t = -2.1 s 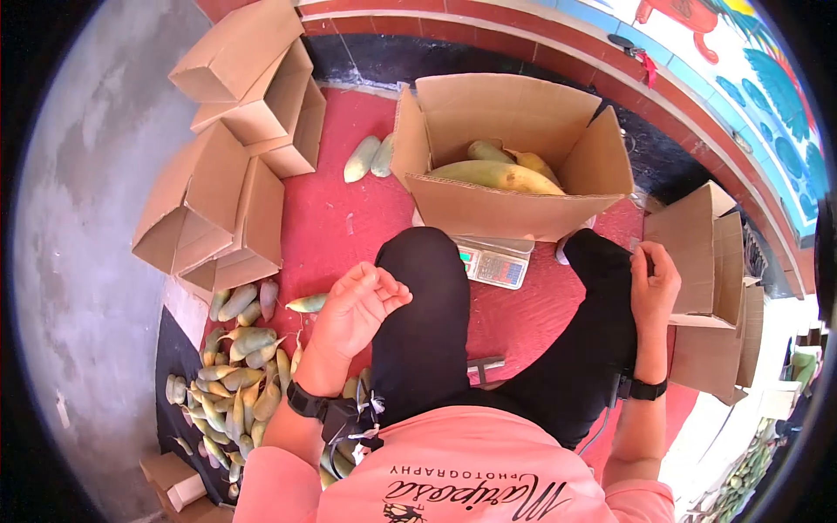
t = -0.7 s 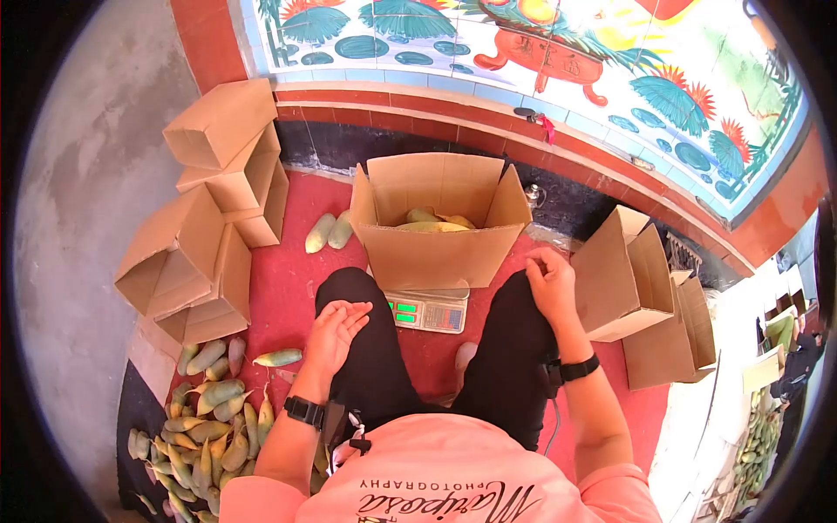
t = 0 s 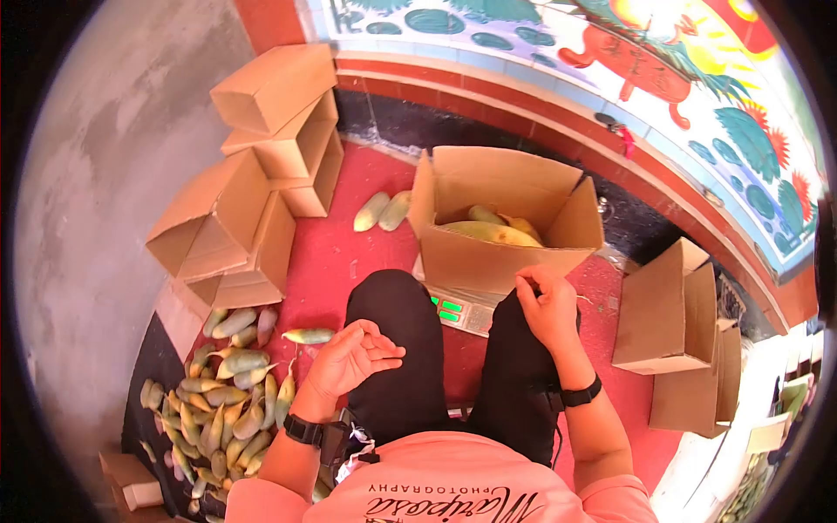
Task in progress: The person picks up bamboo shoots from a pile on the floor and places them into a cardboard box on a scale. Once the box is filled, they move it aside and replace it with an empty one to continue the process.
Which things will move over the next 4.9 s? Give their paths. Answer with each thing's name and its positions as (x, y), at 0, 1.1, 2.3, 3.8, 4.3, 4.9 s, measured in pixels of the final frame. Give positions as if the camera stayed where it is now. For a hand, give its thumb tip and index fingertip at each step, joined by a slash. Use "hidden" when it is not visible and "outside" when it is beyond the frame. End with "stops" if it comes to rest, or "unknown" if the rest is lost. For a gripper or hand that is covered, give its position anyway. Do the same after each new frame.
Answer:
left hand: (355, 327)/(371, 332) (365, 310)/(379, 318) (400, 318)/(413, 324) (361, 395)/(362, 398) (348, 368)/(345, 364) (351, 363)/(342, 351)
right hand: (521, 281)/(523, 280) (530, 258)/(534, 247) (554, 257)/(558, 253) (583, 270)/(584, 265) (591, 273)/(594, 270) (592, 272)/(593, 270)

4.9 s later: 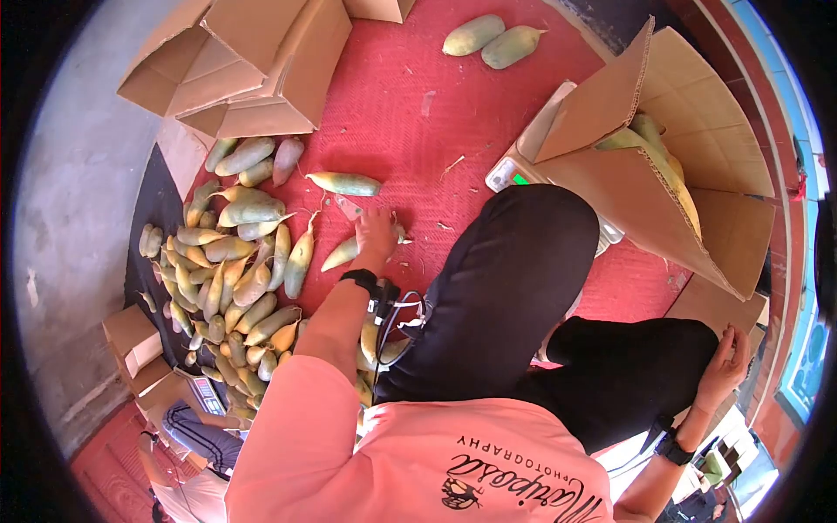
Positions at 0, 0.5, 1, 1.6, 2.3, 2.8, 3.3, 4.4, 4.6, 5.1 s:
green-yellow pointed bamboo shoot: (345, 183) (333, 188) (339, 185) (528, 14) (668, 129) stops
long green-yellow bamboo shoot: hidden hidden hidden hidden hidden (355, 309) (353, 308) (370, 268) (371, 273) (506, 108)
left hand: (395, 234)/(386, 214) (371, 201)/(373, 188) (343, 172)/(329, 165) outside (389, 219)/(394, 212) (353, 269)/(352, 268) (381, 328)/(369, 313) (355, 285)/(352, 269) (359, 282)/(352, 279) (416, 218)/(429, 149)
right hand: (732, 332)/(732, 327) (732, 335)/(733, 331) (736, 324)/(737, 323) (734, 332)/(739, 337) (735, 354)/(737, 357) (731, 344)/(731, 341) (733, 343)/(731, 341) (735, 351)/(736, 352) (735, 354)/(735, 357) (737, 358)/(736, 363)

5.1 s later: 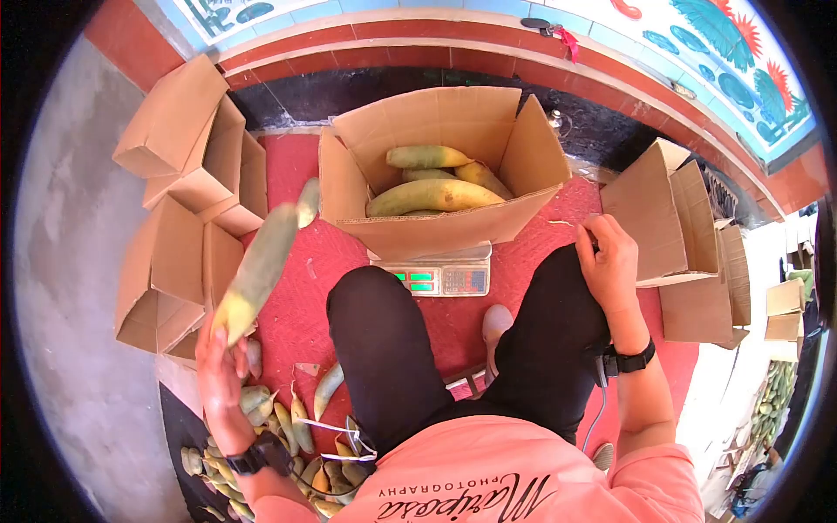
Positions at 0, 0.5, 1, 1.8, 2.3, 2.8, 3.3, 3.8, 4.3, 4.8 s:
long green-yellow bamboo shoot: (259, 271) (458, 163) (458, 163) (458, 163) (458, 163) (458, 163) (458, 163) (458, 163) (469, 167) (484, 161)
left hand: (217, 326)/(232, 307) (341, 199)/(334, 174) (335, 315)/(329, 294) (351, 329)/(330, 302) (357, 326)/(337, 300) (355, 287)/(337, 260) (388, 191)/(381, 170) (439, 141)/(430, 141) (435, 173)/(418, 166) (462, 171)/(433, 171)
right hand: (582, 227)/(587, 231) (584, 229)/(590, 232) (582, 231)/(587, 234) (576, 228)/(580, 228) (565, 229)/(570, 230) (559, 229)/(565, 231) (580, 230)/(585, 231) (580, 229)/(588, 230) (576, 227)/(585, 227) (573, 224)/(582, 225)

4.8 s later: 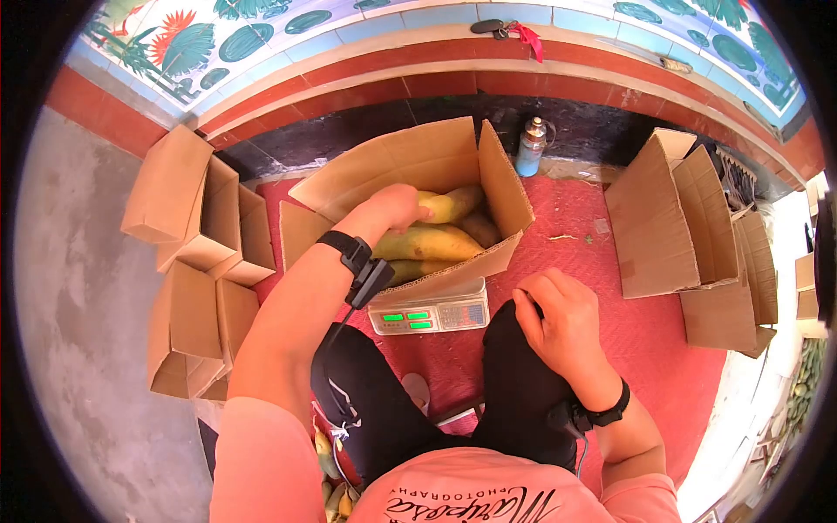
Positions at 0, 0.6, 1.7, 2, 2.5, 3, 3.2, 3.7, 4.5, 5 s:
long green-yellow bamboo shoot: (447, 205) (320, 240) (344, 450) stops
left hand: (425, 219)/(394, 225) (240, 259)/(269, 282) (316, 453)/(320, 451) (326, 439)/(329, 437) (349, 446)/(350, 444) (359, 464)/(359, 463) (364, 459)/(361, 457) (364, 451)/(355, 448) (347, 457)/(347, 460) (346, 487)/(344, 488)
right hand: (520, 294)/(530, 295) (529, 296)/(537, 296) (503, 305)/(512, 307) (498, 305)/(505, 305) (511, 292)/(516, 288) (503, 290)/(507, 283) (500, 289)/(504, 282) (503, 286)/(508, 278) (515, 281)/(520, 270) (523, 277)/(531, 264)

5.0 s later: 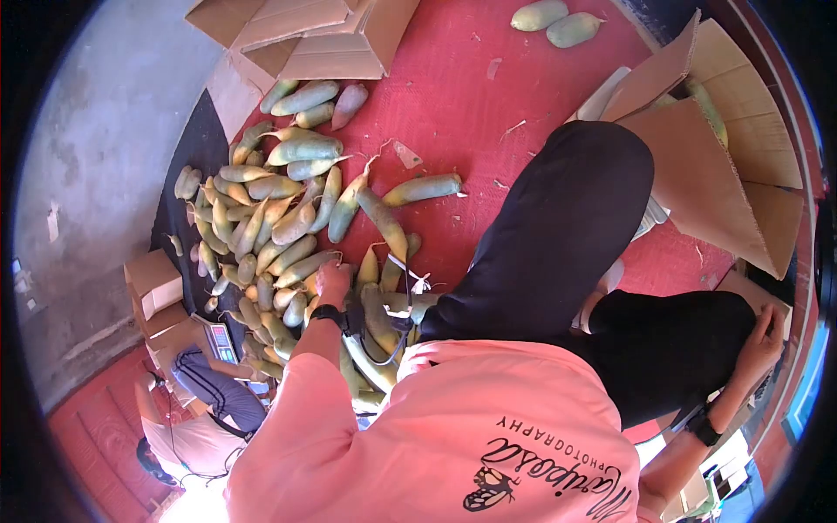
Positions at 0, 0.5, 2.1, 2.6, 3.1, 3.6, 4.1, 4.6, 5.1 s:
short yellowish bamboo shoot: (315, 281) (326, 277) (324, 187) (701, 33) (740, 174) stops
left hand: (344, 264)/(338, 262) (351, 280)/(341, 277) (300, 187)/(313, 180) unknown
right hand: (769, 309)/(770, 306) (769, 306)/(771, 303) (769, 285)/(770, 291) (769, 296)/(768, 307) (772, 316)/(771, 324) (773, 325)/(770, 331) (769, 309)/(766, 314) (742, 340)/(753, 336) unknown

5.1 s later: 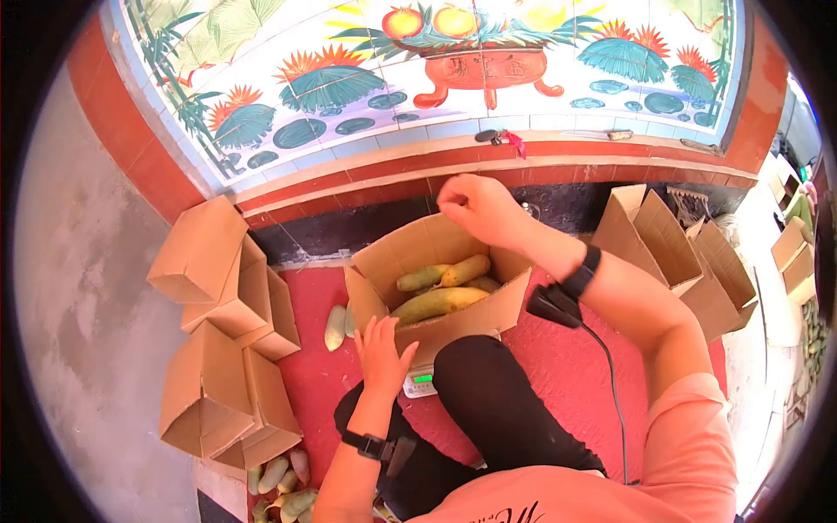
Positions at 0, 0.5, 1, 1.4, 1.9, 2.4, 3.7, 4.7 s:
open cardboard box: (438, 285) (434, 285) (439, 291) (499, 293) (642, 416) (694, 441) hidden hidden
open cardboard box: (646, 239) (646, 239) (646, 239) (646, 239) (646, 239) (646, 239) (505, 265) (431, 285)
left hand: (414, 345)/(394, 320) (410, 346)/(400, 331) (418, 349)/(407, 344) (478, 345)/(473, 343) (607, 421)/(604, 420) (488, 346)/(493, 332) (399, 388)/(390, 381) (369, 403)/(358, 399)
right hand: (447, 206)/(447, 201) (416, 221)/(415, 211) (433, 234)/(430, 236) (524, 242)/(527, 238) (692, 388)/(697, 388) (733, 389)/(743, 382) (577, 308)/(580, 300) (483, 300)/(469, 288)

